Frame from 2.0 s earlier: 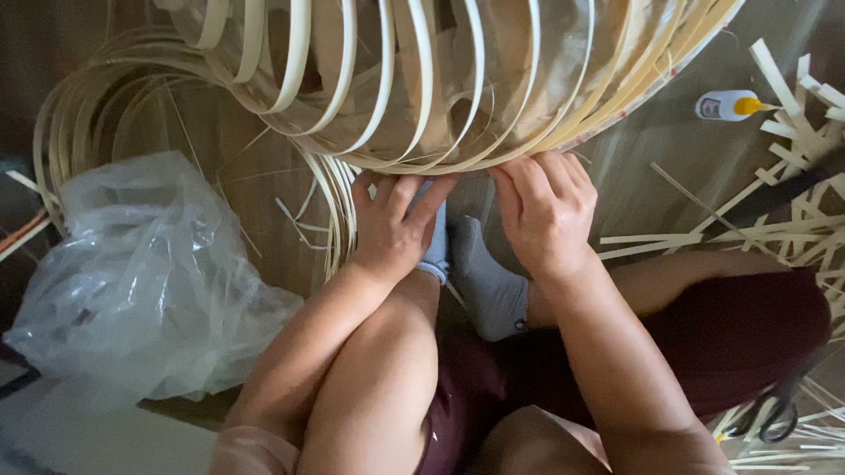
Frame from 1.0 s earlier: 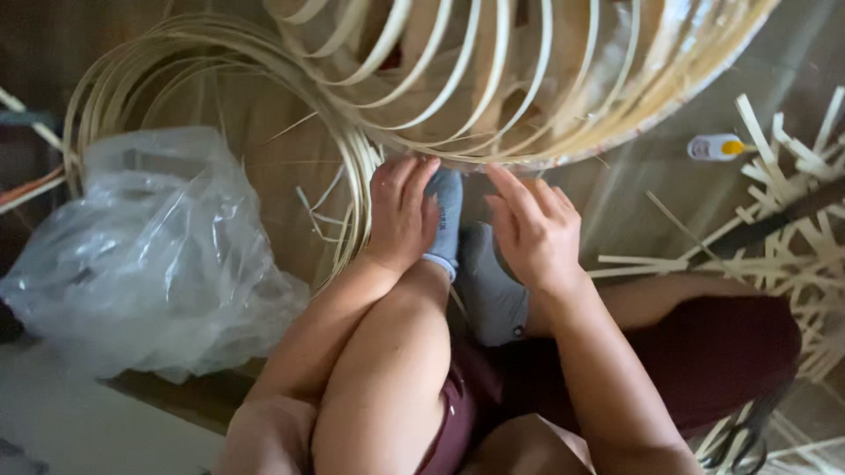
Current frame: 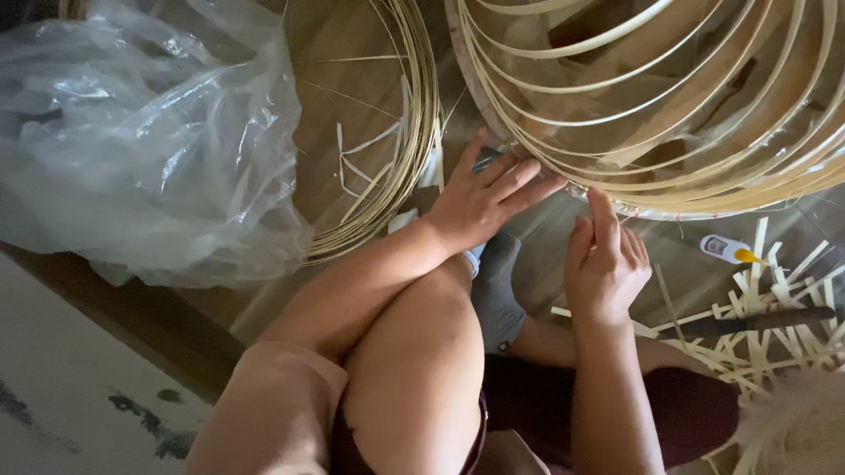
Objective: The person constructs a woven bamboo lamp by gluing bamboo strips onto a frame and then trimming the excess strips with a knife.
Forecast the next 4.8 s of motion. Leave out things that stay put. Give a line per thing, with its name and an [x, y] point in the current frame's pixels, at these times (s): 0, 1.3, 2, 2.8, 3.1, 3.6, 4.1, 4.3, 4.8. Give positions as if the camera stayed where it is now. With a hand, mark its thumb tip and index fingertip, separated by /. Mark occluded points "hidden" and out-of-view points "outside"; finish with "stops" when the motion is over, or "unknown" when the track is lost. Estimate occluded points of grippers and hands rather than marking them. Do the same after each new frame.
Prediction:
woven bamboo lamp on round frame: [654, 86] [657, 89] [655, 93] [673, 61] [674, 55] [670, 60] [689, 63] [693, 56] [706, 63]
left hand: [520, 189]/[562, 176] [517, 192]/[558, 174] [515, 182]/[558, 167] [494, 168]/[512, 128] [490, 170]/[517, 129] [487, 166]/[511, 114] [480, 150]/[493, 81] [477, 146]/[498, 83] [469, 122]/[490, 58]
right hand: [584, 215]/[597, 187] [613, 190]/[613, 189] [590, 202]/[592, 181] [547, 185]/[542, 146] [541, 190]/[541, 150] [520, 187]/[521, 138] [490, 183]/[516, 115] [487, 188]/[508, 120] [480, 186]/[513, 115]

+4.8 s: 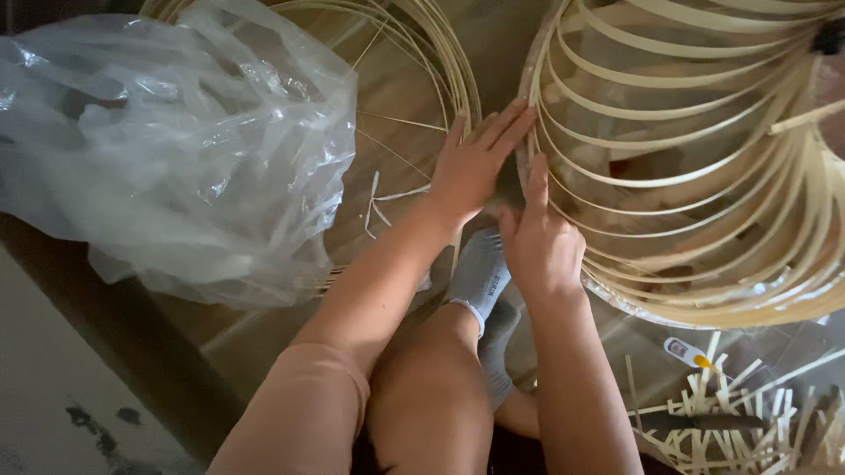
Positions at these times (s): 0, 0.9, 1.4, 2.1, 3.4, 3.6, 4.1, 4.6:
woven bamboo lamp on round frame: [706, 139] [810, 189] [829, 256] stops
small glue bottle with yellow nozzle: [687, 352] [687, 352] [690, 362] [775, 445] stops
left hand: [496, 156]/[530, 105] [500, 164]/[506, 110] [466, 268]/[475, 247] [475, 321]/[493, 303] [449, 304]/[467, 289] [446, 301]/[464, 286] [445, 296]/[464, 283] [450, 297]/[471, 285]
right hand: [504, 216]/[547, 157] [621, 337]/[668, 358] [648, 330]/[675, 344] [721, 402]/[721, 390] [727, 399]/[727, 395] stops

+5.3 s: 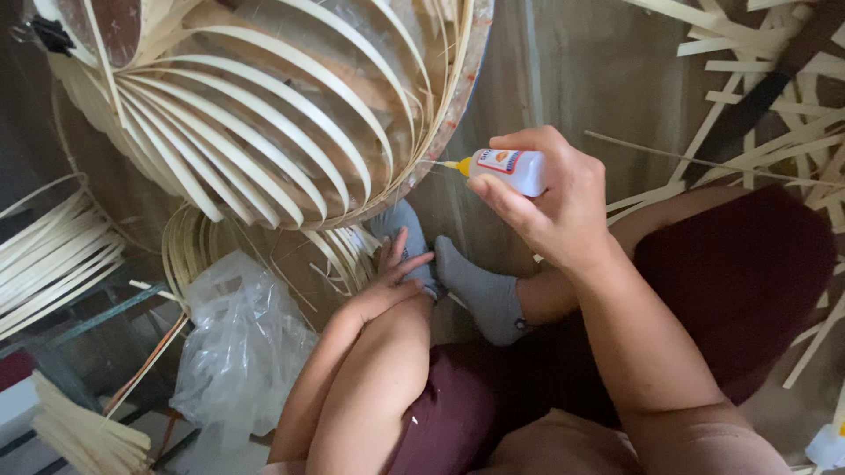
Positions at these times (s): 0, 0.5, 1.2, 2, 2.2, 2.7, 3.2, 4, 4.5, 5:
woven bamboo lamp on round frame: [271, 82] [271, 82] [271, 82] [266, 57] [278, 52] [268, 43] [261, 52] [261, 52] [286, 34] [285, 29]
small glue bottle with yellow nozzle: [506, 170] [475, 185] [567, 81] [517, 107] [532, 82] [652, 58] [590, 158] [586, 153] [598, 154] [674, 129]
left hand: [419, 285]/[430, 258] [420, 283]/[432, 256] [354, 255]/[363, 230] [248, 232]/[261, 208] [280, 220]/[288, 201] [393, 226]/[422, 202] [409, 259]/[403, 221] [436, 269]/[446, 215] [483, 208]/[477, 118] [486, 189]/[481, 107]
right hand: [479, 178]/[501, 147] [450, 191]/[473, 157] [544, 89]/[568, 64] [483, 102]/[503, 88] [499, 79]/[518, 63] [610, 85]/[652, 56] [567, 179]/[600, 133] [559, 163]/[598, 122] [566, 162]/[608, 125] [663, 136]/[688, 104]

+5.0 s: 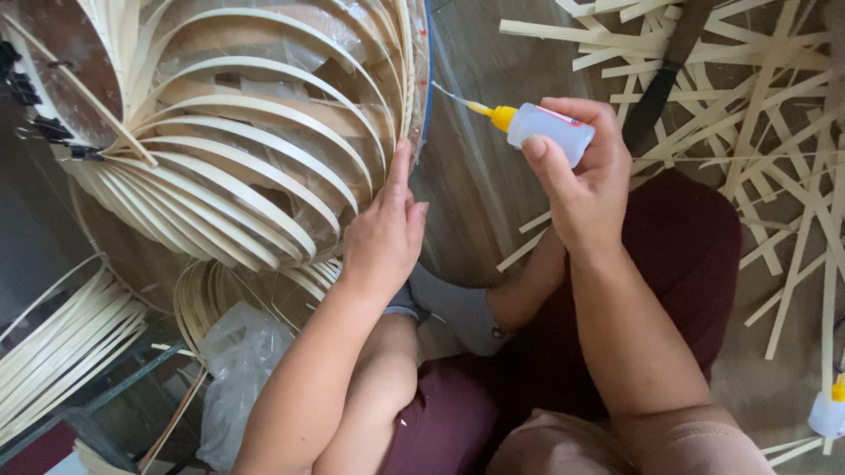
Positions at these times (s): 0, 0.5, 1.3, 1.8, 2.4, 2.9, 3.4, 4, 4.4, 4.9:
woven bamboo lamp on round frame: [222, 112] [226, 101] [224, 96] [234, 97] [236, 100] [227, 93] [224, 88] [216, 88] [216, 81] [209, 106]
small glue bottle with yellow nozzle: [545, 132] [542, 134] [519, 154] [502, 166] [496, 164] [564, 116] [579, 102] [566, 101] [438, 73] [419, 73]
left hand: [422, 209]/[394, 143] [431, 210]/[404, 134] [416, 179]/[413, 113] [402, 160]/[421, 115] [401, 160]/[419, 116] [404, 165]/[409, 118] [412, 177]/[404, 110] [406, 171]/[405, 108] [400, 186]/[401, 128] [390, 191]/[394, 134]
right hand: [534, 139]/[553, 109] [529, 142]/[545, 107] [502, 169]/[522, 131] [482, 179]/[503, 141] [476, 178]/[498, 142] [547, 117]/[565, 93] [567, 104]/[580, 82] [547, 116]/[566, 80] [409, 91]/[435, 60] [394, 86]/[421, 67]

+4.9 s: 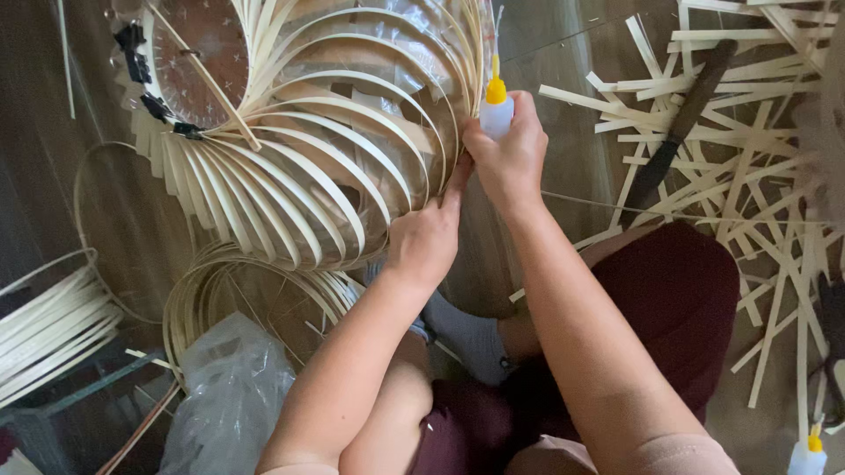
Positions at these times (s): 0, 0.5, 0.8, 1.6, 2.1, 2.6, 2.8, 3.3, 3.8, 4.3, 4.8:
woven bamboo lamp on round frame: [304, 108] [313, 101] [310, 108] [294, 116] [300, 116] [294, 118] [297, 115] [299, 115] [292, 119] stops
small glue bottle with yellow nozzle: [496, 112] [505, 100] [507, 103] [500, 113] [543, 154] [535, 160] [535, 171] [529, 182] stops
left hand: [444, 209]/[460, 159] [448, 229]/[455, 177] [451, 225]/[456, 172] [440, 216]/[451, 163] [458, 220]/[453, 161] [456, 212]/[451, 156] [457, 214]/[454, 156] [458, 218]/[451, 160] [449, 211]/[447, 158] [438, 220]/[448, 168] [444, 228]/[446, 180]
right hand: [470, 119]/[494, 108] [471, 108]/[496, 99] [470, 111]/[492, 100] [464, 123]/[489, 111] [516, 154]/[529, 144] [511, 163]/[528, 150] [510, 177]/[531, 154] [516, 190]/[532, 159] [556, 184]/[577, 138] [464, 129]/[480, 131] [468, 122]/[479, 129]

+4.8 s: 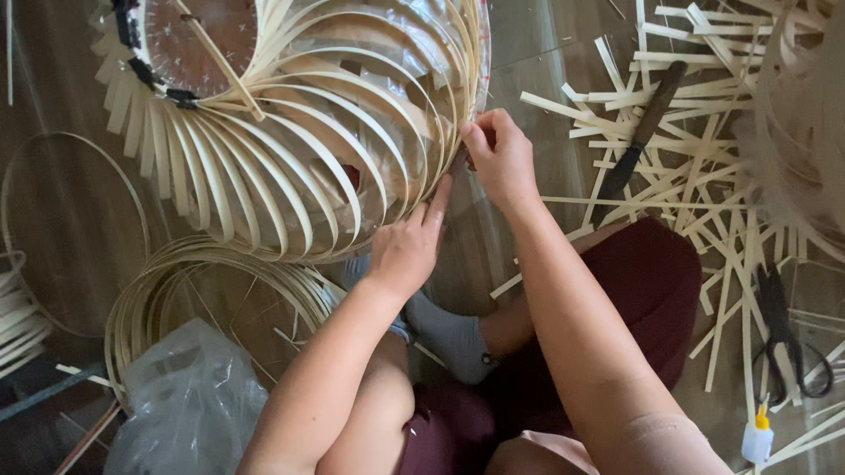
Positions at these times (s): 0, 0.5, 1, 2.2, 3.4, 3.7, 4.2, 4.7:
woven bamboo lamp on round frame: [293, 103] [296, 106] [290, 111] [285, 120] [298, 116] stops
left hand: [438, 225]/[444, 176] [442, 227]/[445, 175] [437, 221]/[443, 175] [441, 233]/[434, 170] [430, 245]/[435, 192] [439, 243]/[441, 185] [450, 227]/[456, 165] [450, 226]/[445, 163]
right hand: [466, 124]/[474, 132] [466, 128]/[473, 139] [461, 135]/[471, 139] [452, 131]/[467, 140] [447, 165]/[461, 165] [452, 154]/[460, 158] [464, 133]/[476, 139] [461, 136]/[468, 139]

